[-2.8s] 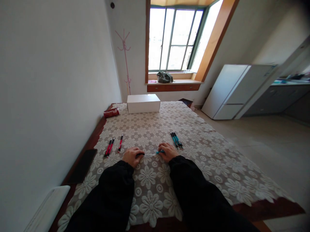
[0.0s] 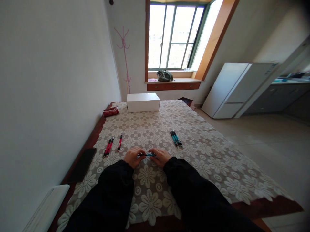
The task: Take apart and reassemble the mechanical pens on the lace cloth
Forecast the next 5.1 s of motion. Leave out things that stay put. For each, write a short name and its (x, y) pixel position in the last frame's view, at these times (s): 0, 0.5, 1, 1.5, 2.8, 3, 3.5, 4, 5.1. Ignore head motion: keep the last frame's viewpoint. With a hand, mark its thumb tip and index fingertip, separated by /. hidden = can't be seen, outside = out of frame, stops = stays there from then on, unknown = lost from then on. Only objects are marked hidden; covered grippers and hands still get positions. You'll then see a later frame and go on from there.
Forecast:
blue mechanical pen: (149, 155) (149, 155) (149, 155) (149, 155) (148, 153) (148, 154) (149, 153) (148, 153) (172, 138)
left hand: (145, 157)/(144, 155) (145, 157)/(145, 155) (145, 157)/(145, 155) (145, 157)/(145, 156) (145, 156)/(144, 152) (144, 153)/(143, 155) (144, 155)/(143, 154) (143, 154)/(144, 151) (141, 152)/(141, 149)
right hand: (151, 157)/(149, 154) (151, 158)/(150, 154) (151, 158)/(149, 154) (151, 158)/(151, 156) (151, 154)/(152, 155) (151, 154)/(152, 155) (151, 155)/(151, 155) (152, 154)/(151, 153) (174, 142)/(177, 145)

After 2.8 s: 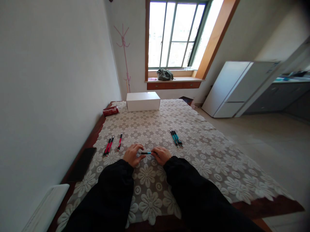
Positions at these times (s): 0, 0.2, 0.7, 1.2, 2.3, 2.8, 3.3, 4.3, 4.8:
blue mechanical pen: (148, 153) (148, 153) (149, 152) (148, 152) (172, 137) (173, 136) (173, 137) stops
red mechanical pen: (120, 142) (120, 142) (120, 142) (120, 142) (120, 142) (120, 142) (120, 140) (152, 149) (148, 154)
left hand: (145, 155)/(144, 151) (144, 152)/(143, 154) (144, 154)/(143, 153) (143, 153)/(144, 151) (141, 152)/(141, 149) (139, 150)/(139, 148) (120, 145)/(118, 142) (149, 156)/(149, 155) (146, 155)/(147, 155)
right hand: (151, 154)/(151, 154) (151, 154)/(151, 154) (151, 155)/(151, 154) (152, 153)/(151, 152) (174, 141)/(177, 144) (175, 141)/(178, 144) (173, 139)/(174, 139) (150, 150)/(147, 151) (149, 156)/(148, 158)

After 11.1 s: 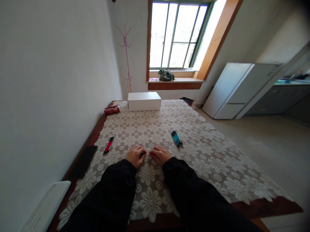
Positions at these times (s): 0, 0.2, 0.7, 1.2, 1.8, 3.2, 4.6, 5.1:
red mechanical pen: (151, 153) (152, 152) (157, 151) (156, 150) (161, 149) (154, 155) stops
black pen grip section: (143, 154) (142, 154) (139, 153) (137, 152) (137, 152) (140, 153) (140, 153) (138, 151)
left hand: (145, 156)/(147, 155) (143, 156)/(145, 154) (140, 154)/(141, 153) (138, 152)/(139, 152) (139, 152)/(139, 152) (142, 154)/(143, 153) (143, 155)/(143, 154) (137, 153)/(140, 150)
right hand: (151, 156)/(150, 154) (151, 155)/(151, 154) (157, 150)/(156, 150) (159, 151)/(155, 151) (164, 149)/(159, 148) (154, 153)/(153, 153) (161, 149)/(160, 150) (159, 149)/(158, 149)

